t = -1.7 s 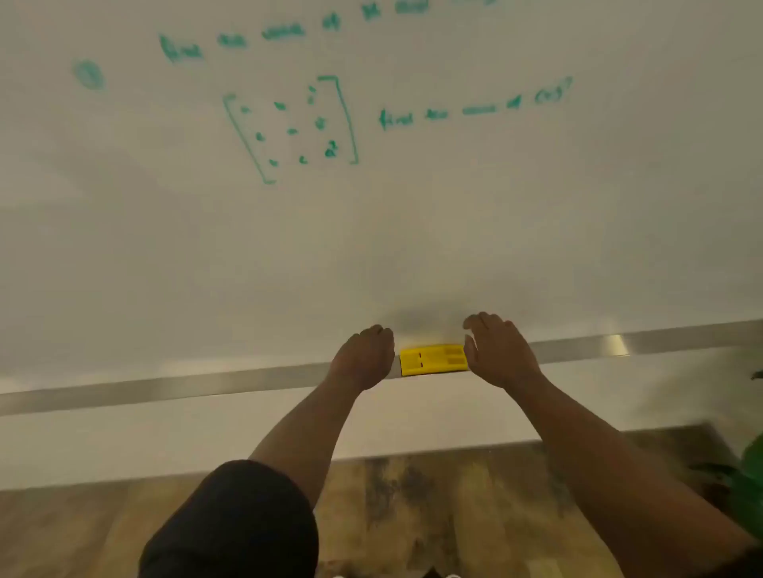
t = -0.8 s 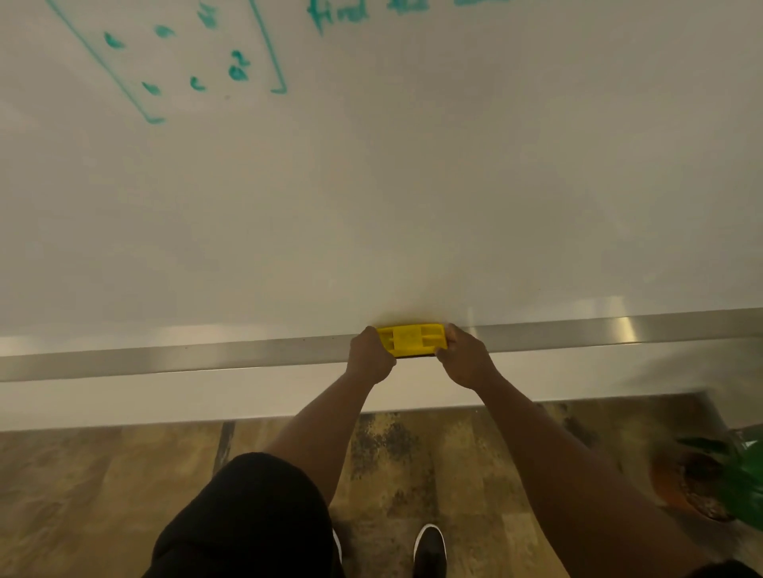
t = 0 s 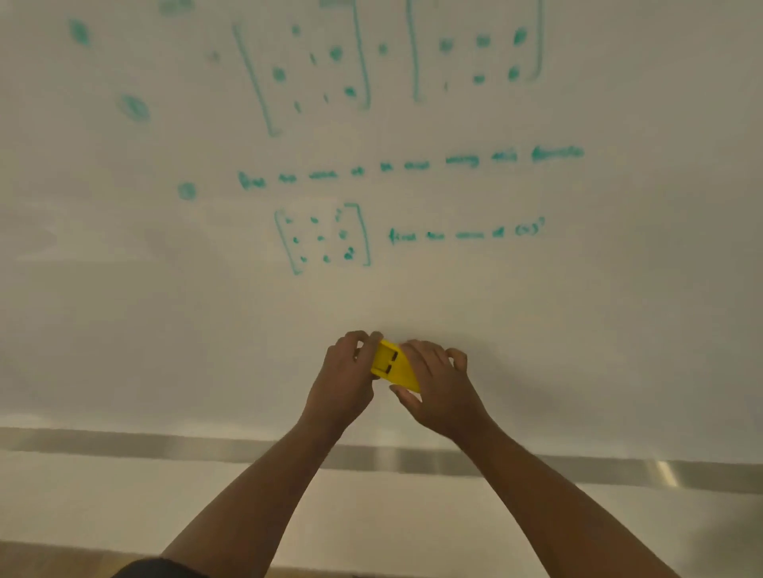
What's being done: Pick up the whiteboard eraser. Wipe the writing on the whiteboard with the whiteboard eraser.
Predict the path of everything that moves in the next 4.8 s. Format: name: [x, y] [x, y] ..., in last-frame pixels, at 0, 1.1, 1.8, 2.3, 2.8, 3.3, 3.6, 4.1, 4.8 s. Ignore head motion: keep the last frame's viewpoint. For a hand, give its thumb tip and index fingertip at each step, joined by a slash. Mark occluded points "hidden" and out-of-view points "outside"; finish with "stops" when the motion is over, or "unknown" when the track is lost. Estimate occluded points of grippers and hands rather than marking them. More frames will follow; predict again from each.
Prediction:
yellow whiteboard eraser: [399, 367] outside outside outside outside outside outside outside outside
left hand: [366, 383]/[373, 344] outside outside outside outside outside outside outside outside
right hand: [395, 386]/[404, 349] outside outside outside outside outside outside outside outside

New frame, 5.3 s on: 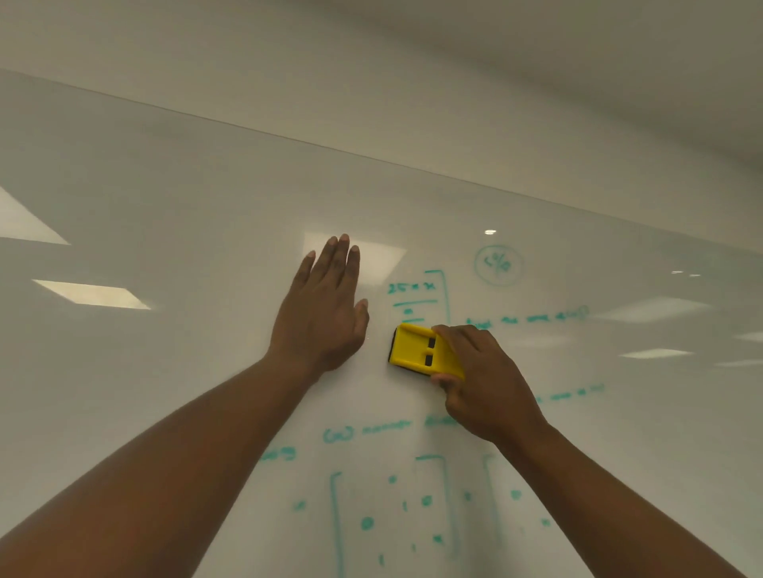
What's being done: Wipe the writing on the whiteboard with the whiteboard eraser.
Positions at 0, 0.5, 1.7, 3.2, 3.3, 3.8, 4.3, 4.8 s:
yellow whiteboard eraser: [434, 354] [573, 332] [528, 261] [554, 298] [527, 302] [519, 308] [454, 304] [430, 313]
left hand: [360, 298]/[349, 245] [372, 297]/[354, 250] [373, 297]/[356, 247] [371, 299]/[356, 251] [369, 298]/[355, 251] [370, 300]/[355, 250] [369, 300]/[354, 250] [372, 308]/[354, 251]
right hand: [436, 378]/[435, 327] [578, 356]/[582, 324] [520, 272]/[536, 249] [548, 315]/[562, 288] [521, 319]/[533, 286] [512, 328]/[522, 301] [450, 324]/[458, 279] [432, 333]/[429, 287]

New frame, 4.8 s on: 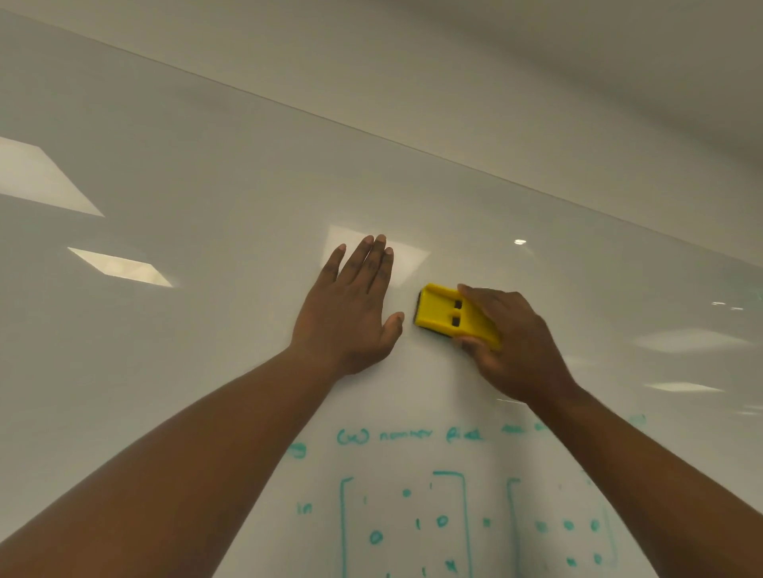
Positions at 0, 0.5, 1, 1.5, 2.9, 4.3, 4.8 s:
yellow whiteboard eraser: [461, 317] [476, 347] [475, 357] [491, 353] [183, 485] [343, 449] [448, 412]
left hand: [400, 305]/[386, 242] [393, 305]/[385, 245] [391, 309]/[384, 251] [232, 342]/[222, 268] [86, 395]/[91, 322] [252, 375]/[247, 305] [314, 379]/[309, 314]
right hand: [461, 339]/[462, 289] [477, 371]/[477, 317] [470, 381]/[477, 325] [483, 373]/[502, 325] [162, 511]/[215, 440] [342, 481]/[338, 412] [450, 437]/[446, 379]

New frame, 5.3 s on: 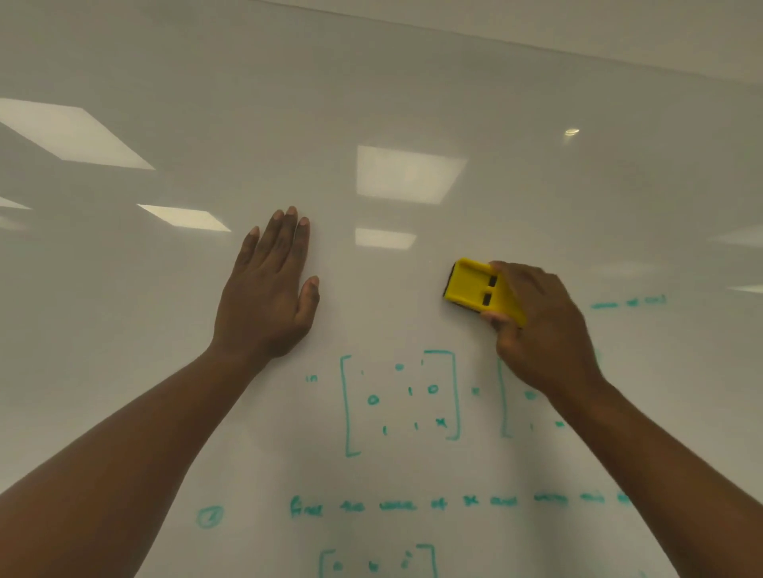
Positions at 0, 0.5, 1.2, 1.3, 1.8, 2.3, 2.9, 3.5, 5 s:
yellow whiteboard eraser: [491, 293] [536, 315] [700, 347] [686, 337] [635, 402] [597, 367] [584, 373] [552, 375] [543, 420]
right hand: [491, 315]/[495, 267] [544, 341]/[537, 289] [685, 340]/[705, 334] [669, 324]/[699, 315] [619, 420]/[647, 382] [590, 390]/[607, 344] [574, 397]/[591, 348] [535, 387]/[570, 355] [531, 444]/[551, 399]

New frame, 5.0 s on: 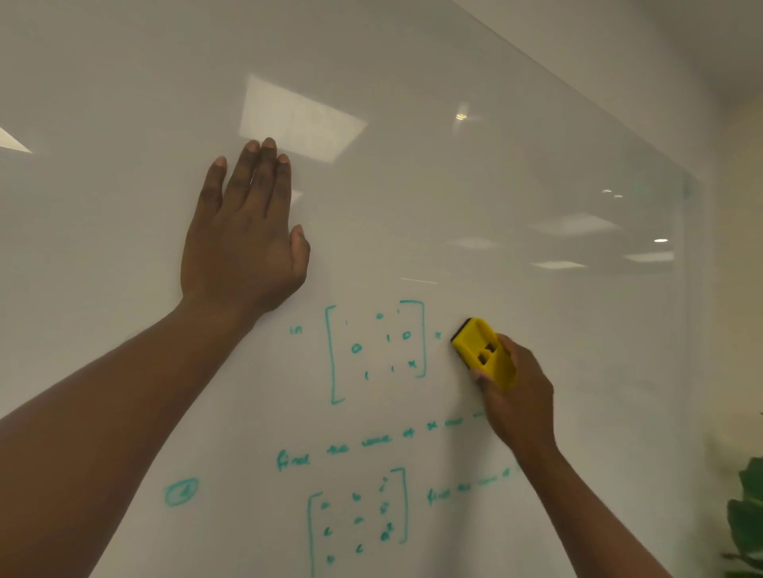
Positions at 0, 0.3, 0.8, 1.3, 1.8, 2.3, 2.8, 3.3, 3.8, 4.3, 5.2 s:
yellow whiteboard eraser: [486, 355] [493, 372] [449, 375] [430, 363] [403, 344] [343, 370] [314, 370] [311, 390] [363, 379] [310, 358] [129, 431]
left hand: [292, 224]/[272, 155] [292, 225]/[271, 156] [290, 223]/[266, 151] [291, 224]/[266, 153] [284, 221]/[268, 152] [270, 221]/[254, 152] [261, 221]/[255, 153] [262, 224]/[252, 155] [261, 228]/[252, 157] [45, 276]/outside [26, 290]/outside
right hand: [477, 375]/[494, 338] [485, 394]/[497, 351] [445, 393]/[450, 347] [424, 380]/[436, 334] [389, 356]/[414, 315] [330, 388]/[350, 335] [300, 391]/[318, 332] [300, 413]/[312, 351] [348, 402]/[368, 348] [290, 380]/[324, 324] [109, 462]/[131, 387]

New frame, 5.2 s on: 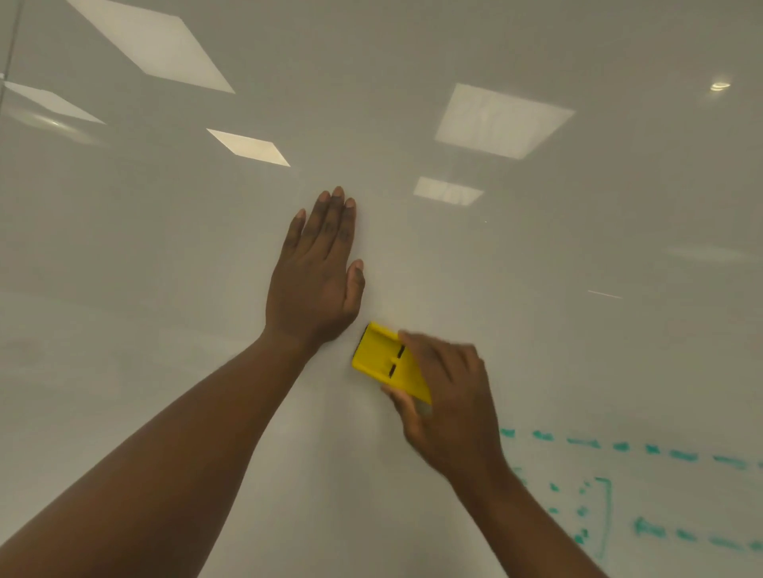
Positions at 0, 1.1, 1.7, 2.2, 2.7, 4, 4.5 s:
yellow whiteboard eraser: [401, 365] outside [523, 439] [498, 497] [520, 493] [622, 459] [728, 452]
left hand: [354, 259]/[343, 200] [354, 261]/[349, 203] [470, 305]/[474, 246] [470, 306]/[472, 248] [469, 308]/[470, 249] stops
right hand: [388, 382]/[404, 335] outside/[460, 558] [513, 451]/[535, 407] [490, 510]/[518, 468] [504, 506]/[543, 469] [602, 467]/[651, 438] [701, 463]/[761, 435]

